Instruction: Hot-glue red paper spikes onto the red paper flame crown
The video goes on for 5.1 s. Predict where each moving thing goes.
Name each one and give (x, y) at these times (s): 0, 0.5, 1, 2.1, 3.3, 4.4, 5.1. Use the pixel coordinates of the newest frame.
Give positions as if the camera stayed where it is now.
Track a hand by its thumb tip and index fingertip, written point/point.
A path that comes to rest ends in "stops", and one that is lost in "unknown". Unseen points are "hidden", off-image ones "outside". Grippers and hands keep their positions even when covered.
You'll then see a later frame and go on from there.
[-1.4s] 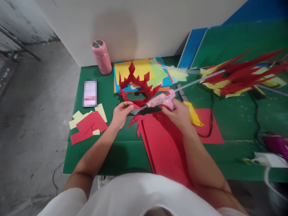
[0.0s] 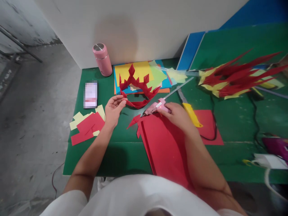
pink hot glue gun: (157, 107) (146, 112) stops
red paper spike: (124, 99) (127, 101) (136, 105) (132, 101) (129, 99) stops
left hand: (127, 100)/(122, 97) (132, 102)/(127, 99) (138, 107)/(133, 102) (130, 105)/(128, 100) (137, 104)/(132, 105) stops
right hand: (157, 109)/(169, 113) (156, 105)/(155, 109) (138, 104)/(131, 99) (141, 103)/(140, 103) (142, 95)/(142, 95) (138, 99)/(139, 100) (137, 99)/(139, 101)

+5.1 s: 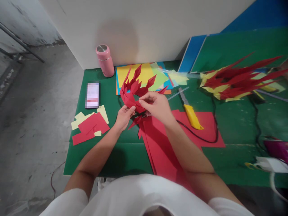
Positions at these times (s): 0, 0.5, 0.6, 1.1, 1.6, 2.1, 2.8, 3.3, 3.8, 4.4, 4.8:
pink hot glue gun: (148, 113) (148, 113) (148, 113) (148, 113) (148, 113) (148, 113) (148, 113) (148, 113) (156, 109) stops
red paper spike: (135, 122) (135, 122) (135, 122) (135, 122) (135, 122) (135, 122) (135, 122) (135, 122) (135, 122) (136, 120) (130, 113)
left hand: (137, 105)/(133, 106) (137, 105)/(133, 106) (137, 105)/(132, 106) (137, 104)/(132, 106) (137, 104)/(133, 105) (137, 103)/(133, 104) (130, 100)/(127, 101) (124, 104)/(120, 102) (139, 124)/(137, 118) (137, 121)/(135, 119) (129, 115)/(130, 114)
right hand: (139, 100)/(141, 102) (139, 100)/(141, 102) (139, 100)/(141, 102) (140, 101)/(140, 102) (139, 101)/(139, 103) (138, 102)/(139, 103) (144, 100)/(138, 95) (146, 101)/(142, 101) (156, 112)/(164, 113) (157, 117)/(162, 112) (158, 114)/(161, 113)

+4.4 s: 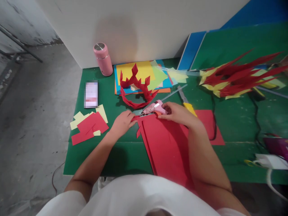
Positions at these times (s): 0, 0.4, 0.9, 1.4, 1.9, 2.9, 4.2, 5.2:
red paper spike: (135, 119) (129, 112) (130, 112) (131, 113) (132, 113) (131, 112) (130, 111) (136, 104)
left hand: (136, 120)/(134, 118) (128, 114)/(129, 113) (131, 109)/(131, 108) (132, 108)/(132, 111) (133, 108)/(133, 109) (131, 107)/(131, 108) (129, 106)/(129, 106) (136, 104)/(129, 100)
right hand: (156, 116)/(162, 110) (158, 113)/(160, 112) (159, 107)/(163, 111) (153, 111)/(164, 110) (155, 111)/(164, 111) (157, 110)/(166, 111) (156, 112)/(169, 112) (144, 103)/(141, 100)

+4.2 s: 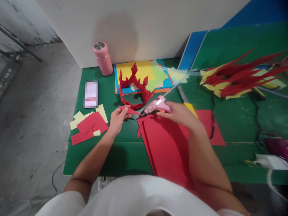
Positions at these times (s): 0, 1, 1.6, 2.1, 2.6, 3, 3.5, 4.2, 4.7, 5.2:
red paper spike: (130, 111) (136, 104) (137, 106) (140, 103) (145, 97) (141, 98) (140, 98) stops
left hand: (129, 106)/(129, 106) (136, 104)/(129, 100) (128, 107)/(127, 113) (135, 106)/(129, 104) (136, 105)/(132, 102) (136, 105)/(133, 102) (135, 105)/(133, 100) (134, 105)/(130, 98) (133, 105)/(131, 103) (134, 105)/(131, 103)
right hand: (156, 112)/(169, 112) (144, 103)/(142, 100) (137, 102)/(140, 104) (140, 94)/(147, 97) (153, 86)/(152, 86) (144, 90)/(145, 93) (142, 92)/(145, 95) (139, 95)/(143, 97) (134, 103)/(136, 92) (136, 103)/(137, 88)

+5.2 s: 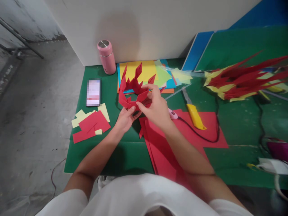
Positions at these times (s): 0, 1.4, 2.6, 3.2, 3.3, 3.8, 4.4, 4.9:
pink hot glue gun: (165, 110) (165, 110) (165, 110) (165, 110) (165, 110) (165, 110) (158, 107) (157, 106)
red paper flame crown: (136, 91) (135, 90) (136, 90) (135, 91) (135, 91) (134, 88) (132, 87) (128, 88)
red paper spike: (142, 97) (141, 98) (143, 98) (143, 98) (143, 98) (140, 95) (134, 91) hidden
left hand: (137, 105)/(134, 103) (136, 105)/(134, 103) (128, 101)/(132, 101) (127, 101)/(132, 102) (127, 102)/(132, 102) (128, 100)/(129, 100) (124, 103)/(118, 94) (121, 105)/(115, 103)
right hand: (139, 102)/(141, 88) (138, 104)/(137, 90) (139, 103)/(139, 104) (139, 102)/(140, 104) (139, 102)/(140, 104) (137, 100)/(137, 101) (161, 108)/(167, 107) (157, 110)/(162, 108)

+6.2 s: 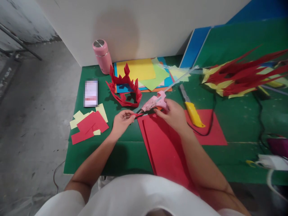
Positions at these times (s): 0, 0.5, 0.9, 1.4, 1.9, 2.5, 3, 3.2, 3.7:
pink hot glue gun: (155, 102) (154, 103) (155, 102) (157, 101) (159, 101) (187, 89) (190, 85) (192, 89) (194, 96)
left hand: (138, 115)/(133, 114) (136, 113)/(134, 112) (136, 113)/(133, 112) (135, 112)/(132, 112) stops
right hand: (154, 108)/(159, 104) (155, 108)/(158, 104) (156, 107)/(158, 102) (158, 107)/(160, 103) (159, 106)/(162, 104) (187, 95)/(193, 92) (190, 96)/(200, 94) unknown

